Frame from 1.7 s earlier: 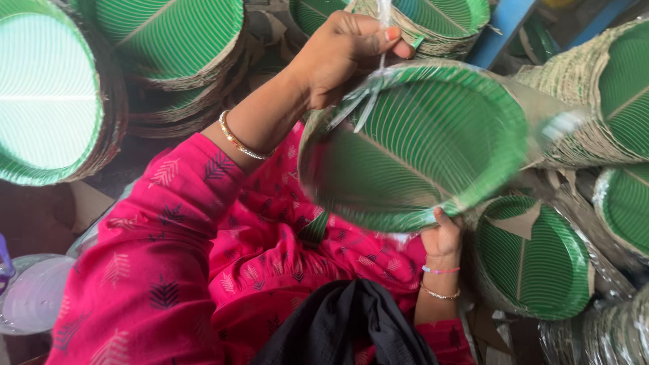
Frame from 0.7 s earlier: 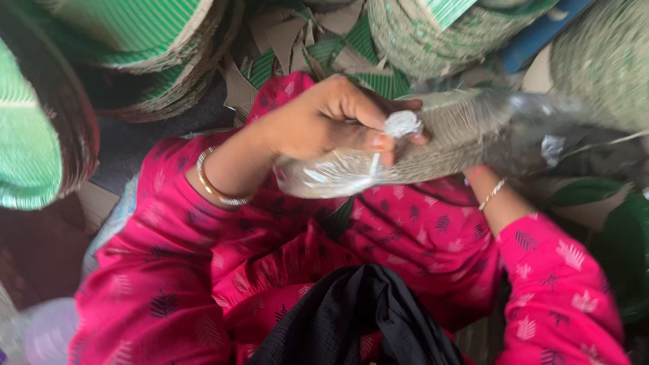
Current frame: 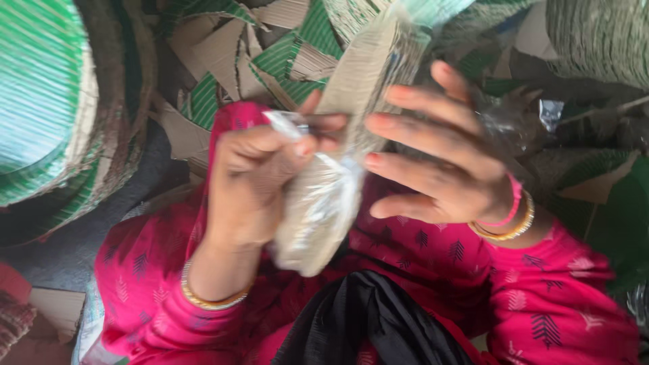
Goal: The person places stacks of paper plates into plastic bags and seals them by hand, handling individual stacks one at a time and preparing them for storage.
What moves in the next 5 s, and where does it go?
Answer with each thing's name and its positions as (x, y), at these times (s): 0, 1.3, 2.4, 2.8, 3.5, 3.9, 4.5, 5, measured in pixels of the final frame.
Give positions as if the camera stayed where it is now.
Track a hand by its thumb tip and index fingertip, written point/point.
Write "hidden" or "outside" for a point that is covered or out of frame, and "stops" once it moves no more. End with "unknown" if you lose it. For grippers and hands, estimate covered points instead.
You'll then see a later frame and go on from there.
stack of green paper plates in clear plastic bag: (350, 147) (337, 139) (389, 185) (381, 180) (442, 189) (405, 171) (342, 140) (304, 125)
left hand: (310, 147)/(323, 149) (356, 204)/(355, 199) (374, 195)/(381, 181) (376, 184)/(372, 152) (387, 189)/(373, 156) (405, 195)/(379, 163) (352, 161)/(342, 152) (319, 150)/(306, 141)
right hand: (371, 205)/(374, 149) (371, 236)/(360, 168) (405, 177)/(418, 157) (390, 177)/(391, 175) (488, 193)/(483, 184) (426, 202)/(428, 200) (370, 174)/(370, 177) (341, 159)/(334, 157)

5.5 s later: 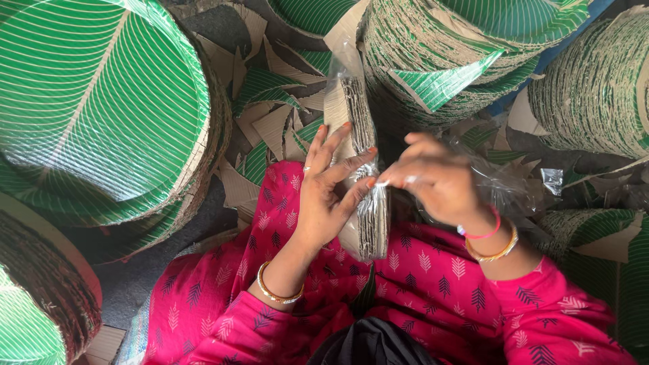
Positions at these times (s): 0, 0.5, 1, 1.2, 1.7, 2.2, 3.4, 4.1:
stack of green paper plates in clear plastic bag: (357, 167) (368, 167) (336, 170) (339, 171) (345, 166) (354, 175) (359, 170) (356, 164)
left hand: (374, 184)/(373, 153) (385, 189)/(386, 171) (329, 177)/(340, 158) (336, 172)/(344, 157) (344, 183)/(352, 158) (352, 170)/(350, 158) (380, 200)/(383, 183) (367, 192)/(357, 172)
right hand: (396, 179)/(390, 176) (371, 155)/(370, 149) (320, 151)/(322, 140) (330, 146)/(323, 133) (335, 142)/(335, 133) (364, 171)/(360, 141) (390, 174)/(382, 171) (381, 197)/(372, 179)

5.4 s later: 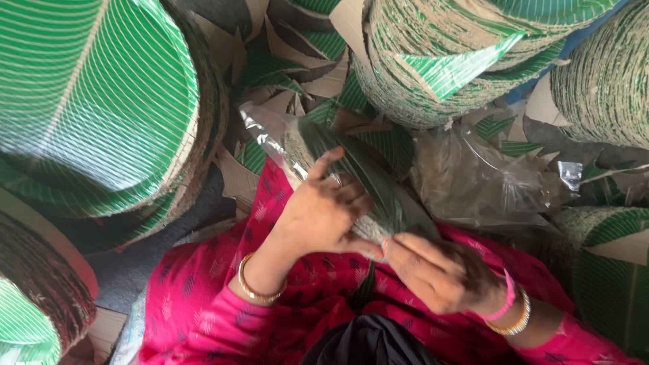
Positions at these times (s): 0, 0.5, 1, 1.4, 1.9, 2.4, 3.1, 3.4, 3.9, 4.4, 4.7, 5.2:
stack of green paper plates in clear plastic bag: (360, 188) (405, 201) (368, 209) (390, 208) (391, 184) (402, 174) (360, 187) (365, 192) (370, 191) (355, 182) (356, 177) (355, 166)
left hand: (378, 258)/(367, 199) (415, 224)/(386, 208) (412, 267)/(401, 247) (398, 240)/(385, 204) (389, 331)/(409, 243) outside/(368, 316) (380, 261)/(371, 157) (374, 262)/(377, 162) (386, 239)/(376, 150) (400, 247)/(363, 165) (415, 251)/(371, 185) (410, 258)/(411, 224)
right hand: (400, 265)/(395, 250) (425, 222)/(430, 214) (424, 220)/(429, 218) (439, 190)/(440, 186) (478, 127)/(472, 124) (501, 127)/(496, 120) (399, 177)/(405, 177) (407, 180)/(400, 179) (436, 147)/(429, 144) (413, 160)/(402, 160) (410, 165)/(416, 155) (406, 135)/(409, 134)

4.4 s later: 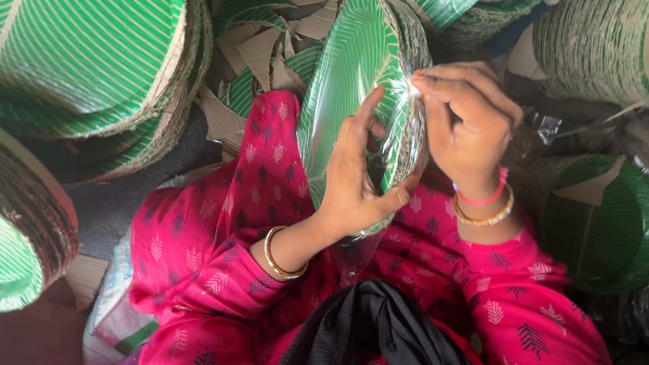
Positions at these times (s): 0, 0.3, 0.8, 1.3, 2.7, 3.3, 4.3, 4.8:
stack of green paper plates in clear plastic bag: (363, 112) (365, 107) (359, 98) (362, 96) (362, 113) (361, 109) (368, 115) (367, 123)
left hand: (408, 185)/(374, 90) (424, 189)/(382, 114) (411, 200)/(418, 161) (406, 203)/(427, 166) (408, 142)/(402, 127) (395, 143)/(417, 115) (403, 151)/(405, 132) (418, 184)/(414, 140)
right hand: (431, 85)/(421, 82) (428, 91)/(434, 79) (420, 59)/(424, 58) (433, 71)/(439, 62) (408, 151)/(418, 141) (413, 137)/(425, 135) (398, 221)/(415, 162) (379, 231)/(413, 188)

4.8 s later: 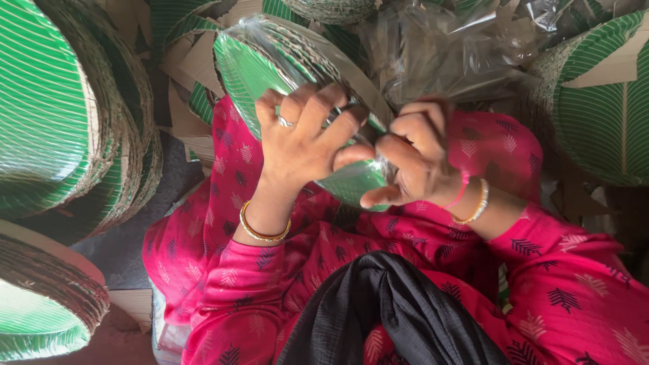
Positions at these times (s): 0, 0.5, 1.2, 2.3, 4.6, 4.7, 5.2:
stack of green paper plates in clear plastic bag: (307, 109) (302, 109) (292, 114) (290, 120) hidden hidden hidden
left hand: (379, 146)/(358, 104) (380, 152)/(357, 116) (361, 154)/(357, 132) (382, 139)/(343, 131) (251, 102)/(249, 96) (251, 102)/(248, 96) (267, 108)/(255, 101)
right hand: (359, 205)/(385, 149) (379, 145)/(400, 124) (375, 181)/(381, 156) (363, 152)/(373, 90) outside outside (353, 106)/(340, 96)

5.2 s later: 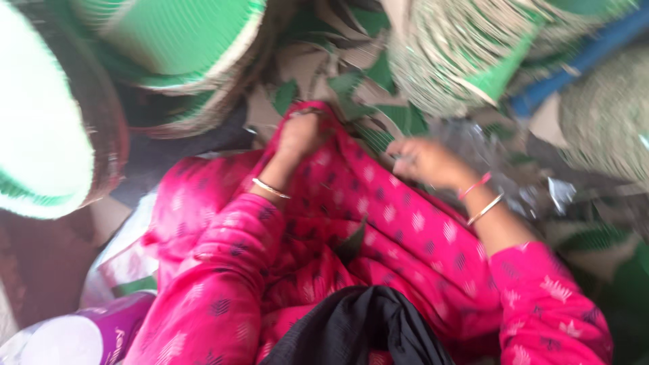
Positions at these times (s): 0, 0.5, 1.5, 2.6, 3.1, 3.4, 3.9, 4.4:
clear plastic bag: (477, 157) (477, 157) (468, 131) (476, 141) (476, 137) (515, 130) (384, 143) (346, 120)
left hand: (330, 132)/(322, 122) (327, 91)/(330, 86) (331, 130)/(333, 114) (397, 187)/(385, 178) (407, 114)/(404, 92) (370, 116)/(390, 136) (304, 112)/(310, 94) (264, 62)/(292, 51)
right hand: (402, 167)/(394, 154) (394, 184)/(389, 169) (483, 126)/(520, 83) (519, 101)/(513, 110) (507, 95)/(511, 92) (428, 108)/(418, 102) (354, 178)/(315, 168) (373, 162)/(353, 136)

